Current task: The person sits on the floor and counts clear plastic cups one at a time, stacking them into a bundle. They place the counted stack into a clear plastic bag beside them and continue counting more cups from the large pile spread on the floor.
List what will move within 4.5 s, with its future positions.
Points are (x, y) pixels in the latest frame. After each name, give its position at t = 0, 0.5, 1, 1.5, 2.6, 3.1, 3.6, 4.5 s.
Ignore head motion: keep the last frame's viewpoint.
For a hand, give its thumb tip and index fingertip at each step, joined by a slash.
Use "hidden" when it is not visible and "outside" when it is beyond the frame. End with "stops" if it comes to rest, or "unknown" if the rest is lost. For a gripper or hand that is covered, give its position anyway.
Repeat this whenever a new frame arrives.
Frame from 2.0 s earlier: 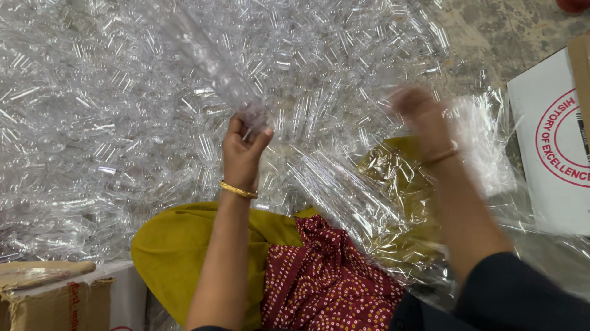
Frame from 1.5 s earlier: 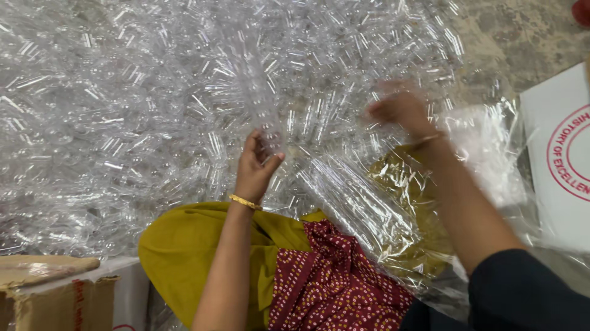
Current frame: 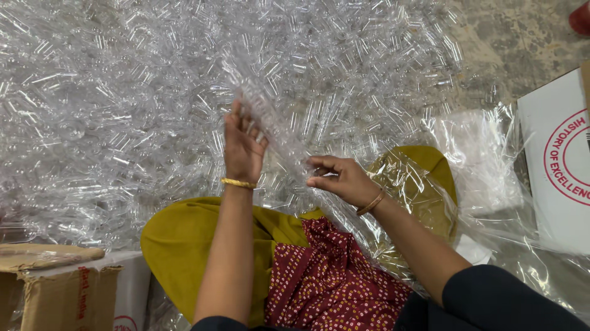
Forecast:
stack of clear plastic cups: (272, 124) (274, 136) (279, 137) (283, 138) (285, 139) (286, 141) (307, 141) (485, 254)
clear plastic bag: (387, 210) (387, 210) (387, 210) (387, 210) (387, 210) (387, 210) (387, 210) (374, 198)
left hand: (224, 119)/(240, 101) (237, 118)/(249, 102) (239, 116)/(255, 100) (236, 116)/(248, 101) (246, 118)/(255, 98) (243, 118)/(259, 95) (273, 119)/(290, 95) (449, 197)/(464, 200)
right hand: (311, 184)/(308, 161) (311, 192)/(309, 173) (310, 192)/(319, 166) (316, 189)/(317, 160) (328, 190)/(321, 162) (329, 189)/(322, 167) (327, 194)/(328, 164) (512, 311)/(523, 280)

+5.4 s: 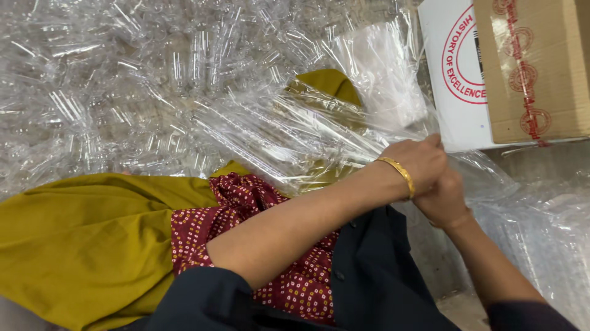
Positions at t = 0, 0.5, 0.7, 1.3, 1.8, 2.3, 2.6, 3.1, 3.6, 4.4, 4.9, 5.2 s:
stack of clear plastic cups: hidden hidden hidden hidden (203, 123) (220, 131) (227, 124) (228, 116) (219, 111) (209, 112) (213, 101) (202, 88)
clear plastic bag: (309, 138) (297, 146) (293, 146) (285, 157) stops
left hand: (429, 171)/(430, 163) (439, 184)/(441, 173) (427, 177)/(447, 158) (229, 76)/(211, 62) (192, 106)/(206, 113) (215, 120)/(234, 130) (213, 116)/(225, 117) (223, 113)/(228, 101) (201, 106)/(216, 97) (185, 103)/(209, 92) (188, 103)/(218, 101) (190, 103)/(208, 96)
right hand: (403, 182)/(409, 161) (337, 149)/(330, 127) (346, 153)/(341, 136) (350, 86)/(351, 68) (217, 121)/(201, 105) (217, 126)/(213, 118) (270, 55)/(269, 40) (244, 95)/(238, 91) (235, 63)/(236, 31) (262, 94)/(248, 72) (225, 37)/(223, 37) (274, 51)/(265, 29)

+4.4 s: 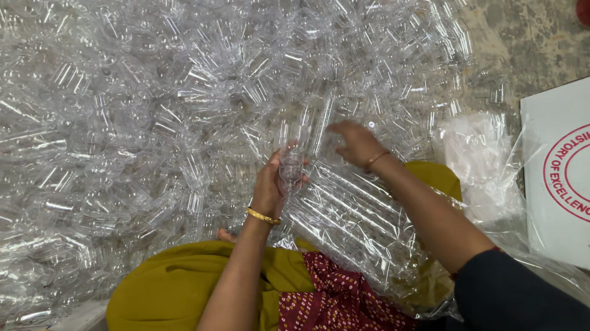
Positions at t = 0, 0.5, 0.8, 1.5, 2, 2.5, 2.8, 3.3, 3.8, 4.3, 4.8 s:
stack of clear plastic cups: (292, 165) (298, 155) (291, 143) (285, 143) (304, 143) (303, 141) (273, 125) (259, 132) (264, 136) (259, 131) (262, 126)
left hand: (274, 157)/(294, 144) (277, 157)/(299, 153) (281, 158)/(292, 148) (292, 170)/(270, 147) (302, 181)/(286, 153) (298, 184)/(286, 155) (289, 161)/(271, 138) (283, 158)/(265, 130) (294, 160)/(271, 139) (288, 158)/(269, 138) (289, 159)/(278, 134)
right hand: (337, 148)/(328, 125) (327, 103)/(318, 96) (354, 106)/(352, 88) (333, 96)/(348, 81) (327, 103)/(324, 98) (326, 97)/(317, 86) (336, 109)/(339, 77) (310, 157)/(301, 176) (309, 170)/(307, 170) (362, 113)/(357, 101) (325, 174)/(337, 153)

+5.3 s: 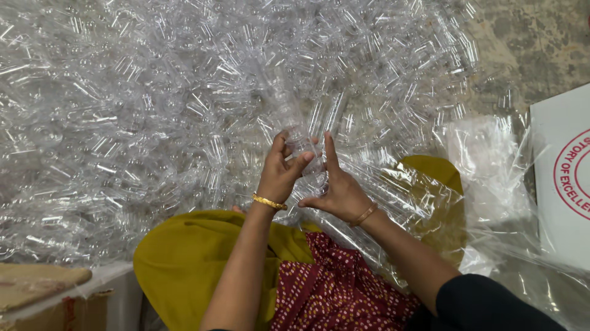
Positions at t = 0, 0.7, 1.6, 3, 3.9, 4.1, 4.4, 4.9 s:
stack of clear plastic cups: (290, 120) (303, 123) (288, 108) (283, 85) (331, 109) (326, 124) (319, 126) (284, 87)
left hand: (309, 154)/(295, 129) (327, 163)/(306, 137) (307, 141)/(291, 114) (312, 149)/(297, 124) (299, 176)/(288, 151) (296, 184)/(287, 157) (302, 182)/(293, 143) (302, 156)/(284, 118)
right hand: (299, 206)/(334, 131) (323, 203)/(349, 130) (365, 205)/(373, 146) (347, 156)/(356, 136) (388, 50)/(392, 33) (358, 82)/(372, 64) (352, 98)/(350, 71) (312, 163)/(309, 159)

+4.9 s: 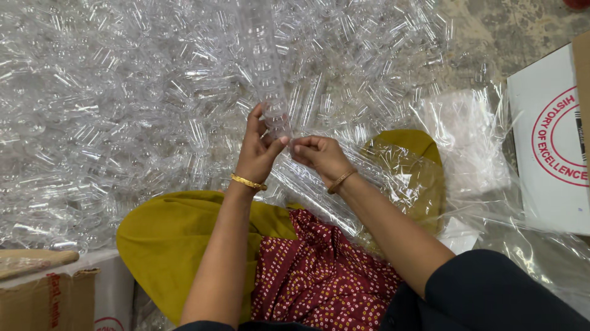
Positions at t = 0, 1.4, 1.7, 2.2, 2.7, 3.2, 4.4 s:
stack of clear plastic cups: (265, 74) (306, 119) (310, 127) (312, 129) (314, 122) (311, 124) (308, 131)
left hand: (286, 140)/(266, 104) (307, 180)/(292, 144) (307, 188)/(296, 152) (306, 190)/(295, 152) (304, 190)/(291, 154) (299, 187)/(287, 149) (291, 187)/(281, 147)
right hand: (298, 148)/(295, 145) (333, 92)/(338, 65) (314, 86)/(318, 71) (317, 97)/(323, 62) (322, 78)/(330, 54) (324, 93)/(325, 64) (336, 97)/(335, 72)

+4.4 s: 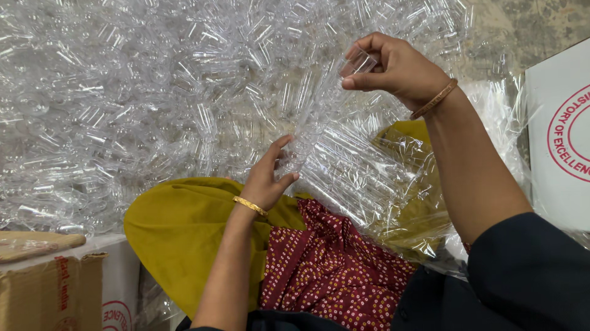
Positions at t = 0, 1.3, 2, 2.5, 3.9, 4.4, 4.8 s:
stack of clear plastic cups: (318, 120) (260, 110) (269, 115) (285, 139) (275, 119) (256, 129) (254, 130)
single clear plastic cup: (355, 68) (330, 116) (363, 109) (578, 43) hidden hidden hidden
left hand: (298, 176)/(289, 136) (304, 139)/(285, 124) (300, 146)/(282, 129) (276, 165)/(268, 136) (254, 123)/(254, 104) (221, 95)/(214, 74) (205, 103)/(207, 73)
right hand: (350, 85)/(350, 59) (355, 109)/(355, 97) (366, 126)/(367, 100) (563, 12)/outside (309, 175)/(307, 150) (303, 191)/(299, 173) (308, 196)/(301, 177)

